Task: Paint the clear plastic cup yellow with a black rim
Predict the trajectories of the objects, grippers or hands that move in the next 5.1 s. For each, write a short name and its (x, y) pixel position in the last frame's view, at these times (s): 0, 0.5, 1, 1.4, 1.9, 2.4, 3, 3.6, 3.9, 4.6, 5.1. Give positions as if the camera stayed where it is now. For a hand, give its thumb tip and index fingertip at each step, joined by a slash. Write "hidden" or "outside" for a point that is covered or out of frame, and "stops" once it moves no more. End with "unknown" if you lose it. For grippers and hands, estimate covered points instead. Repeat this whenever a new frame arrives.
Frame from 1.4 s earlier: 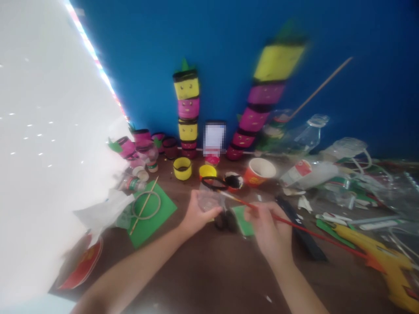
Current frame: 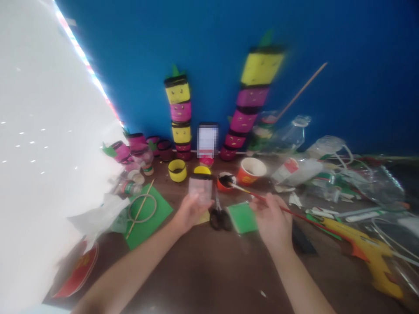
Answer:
clear plastic cup with black rim: (200, 190) (199, 185) (196, 188) (203, 191) (204, 191) (203, 193) (199, 193) (205, 198) (205, 198) (201, 197) (184, 200)
red paintbrush: (280, 208) (283, 209) (278, 211) (275, 212) (272, 211) (271, 210) (273, 211) stops
left hand: (199, 194)/(202, 191) (187, 184)/(205, 185) (191, 187)/(207, 191) (194, 187)/(212, 195) (194, 187)/(213, 196) (196, 189)/(213, 199) (196, 191)/(209, 205) (203, 194)/(217, 214) (203, 195)/(216, 215) (200, 194)/(210, 214) (195, 200)/(195, 218)
right hand: (267, 194)/(265, 200) (267, 193)/(266, 201) (263, 198)/(261, 203) (260, 200)/(253, 201) (257, 199)/(252, 201) (257, 199)/(252, 200) (260, 202)/(257, 200) (248, 207)/(247, 206) (248, 206)/(247, 205) (252, 206)/(251, 205) (256, 203)/(250, 204)

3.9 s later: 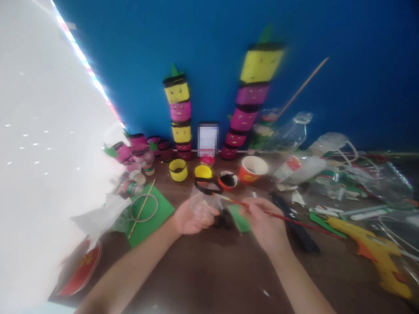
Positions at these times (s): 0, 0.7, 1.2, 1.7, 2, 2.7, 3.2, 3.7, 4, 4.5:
clear plastic cup with black rim: (206, 197) (201, 196) (185, 199) (190, 202) (189, 205) (202, 191) (203, 190) stops
red paintbrush: (270, 214) (271, 211) (273, 212) (261, 212) (262, 211) (286, 209) (288, 221) (273, 223) (269, 221) (268, 219)
left hand: (204, 194)/(217, 214) (201, 194)/(211, 213) (196, 200)/(196, 218) (200, 207)/(201, 224) (196, 200)/(201, 208) (188, 187)/(207, 190) (210, 203)/(194, 185) (207, 201)/(192, 185) stops
right hand: (249, 204)/(248, 204) (253, 204)/(252, 203) (257, 202)/(251, 203) (245, 205)/(237, 209) (245, 203)/(238, 207) (270, 193)/(264, 196) (270, 200)/(265, 199) (251, 207)/(247, 203) (246, 205)/(243, 202) (246, 203)/(242, 201)

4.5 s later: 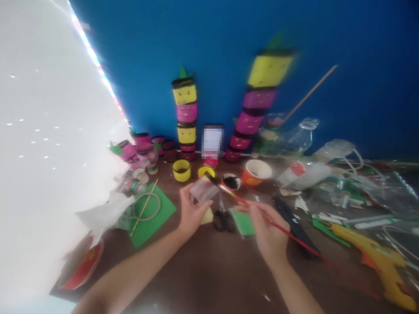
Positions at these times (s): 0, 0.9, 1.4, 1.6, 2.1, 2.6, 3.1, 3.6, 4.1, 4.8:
red paintbrush: (272, 223) (274, 217) (277, 218) (281, 223) (269, 223) (269, 223) (273, 225) (270, 224) (275, 220) (269, 230)
right hand: (250, 206)/(246, 204) (247, 196)/(245, 196) (250, 195)/(248, 194) (259, 201)/(255, 200) (248, 205)/(245, 204) (249, 205)/(246, 203) (254, 206)/(250, 205) (249, 205)/(246, 205) (256, 207)/(255, 204) (247, 211)/(253, 218)

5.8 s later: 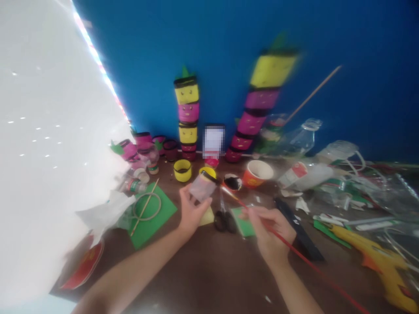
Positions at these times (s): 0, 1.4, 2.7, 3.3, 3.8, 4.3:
red paintbrush: (272, 230) (297, 233) (267, 230) (234, 202) (234, 202) (229, 201)
left hand: (210, 199)/(193, 188) (188, 185)/(204, 187) (213, 204)/(196, 189) (208, 198)/(194, 185) (205, 196)/(194, 181) (208, 200)/(197, 188)
right hand: (250, 211)/(256, 218) (275, 205)/(278, 210) (253, 208)/(252, 202) (237, 201)/(233, 191) (242, 202)/(234, 192) (248, 204)/(238, 195)

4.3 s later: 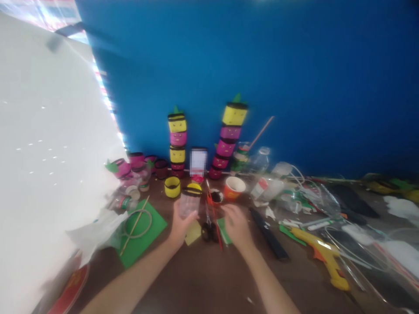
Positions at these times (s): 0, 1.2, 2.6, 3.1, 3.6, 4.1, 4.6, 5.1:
clear plastic cup with black rim: (190, 202) (195, 206) (200, 211) (201, 212) (202, 215) (191, 213) (189, 213) (204, 217)
small white tissue: (270, 213) (274, 213) (209, 225) (210, 225) (218, 229) (211, 231) (202, 233) (216, 233)
left hand: (196, 211)/(186, 201) (193, 210)/(195, 205) (191, 210)/(205, 210) (192, 211)/(206, 210) (192, 211)/(207, 213) (183, 204)/(201, 218) (182, 204)/(204, 217) (192, 212)/(207, 218)
right hand: (228, 214)/(220, 207) (275, 212)/(279, 215) (214, 228)/(208, 221) (213, 227)/(209, 220) (220, 229)/(216, 228) (218, 233)/(211, 230) (208, 237)/(200, 231) (222, 233)/(215, 230)

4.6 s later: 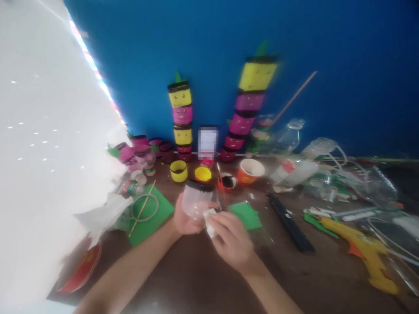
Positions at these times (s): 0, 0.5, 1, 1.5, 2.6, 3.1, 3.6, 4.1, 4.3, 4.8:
clear plastic cup with black rim: (197, 200) (214, 205) (212, 204) (209, 200) (211, 202) stops
small white tissue: (210, 222) (227, 225) (215, 224) (215, 217) (219, 214) (221, 215) stops
left hand: (189, 190)/(214, 204) (200, 199)/(217, 205) (201, 202)/(219, 205) (200, 200)/(215, 200) (206, 207)/(217, 201) (207, 209)/(214, 203) stops
right hand: (217, 227)/(208, 221) (234, 225)/(225, 221) (221, 234)/(214, 225) (219, 226)/(212, 213) (224, 224)/(218, 211) (225, 223)/(219, 211) stops

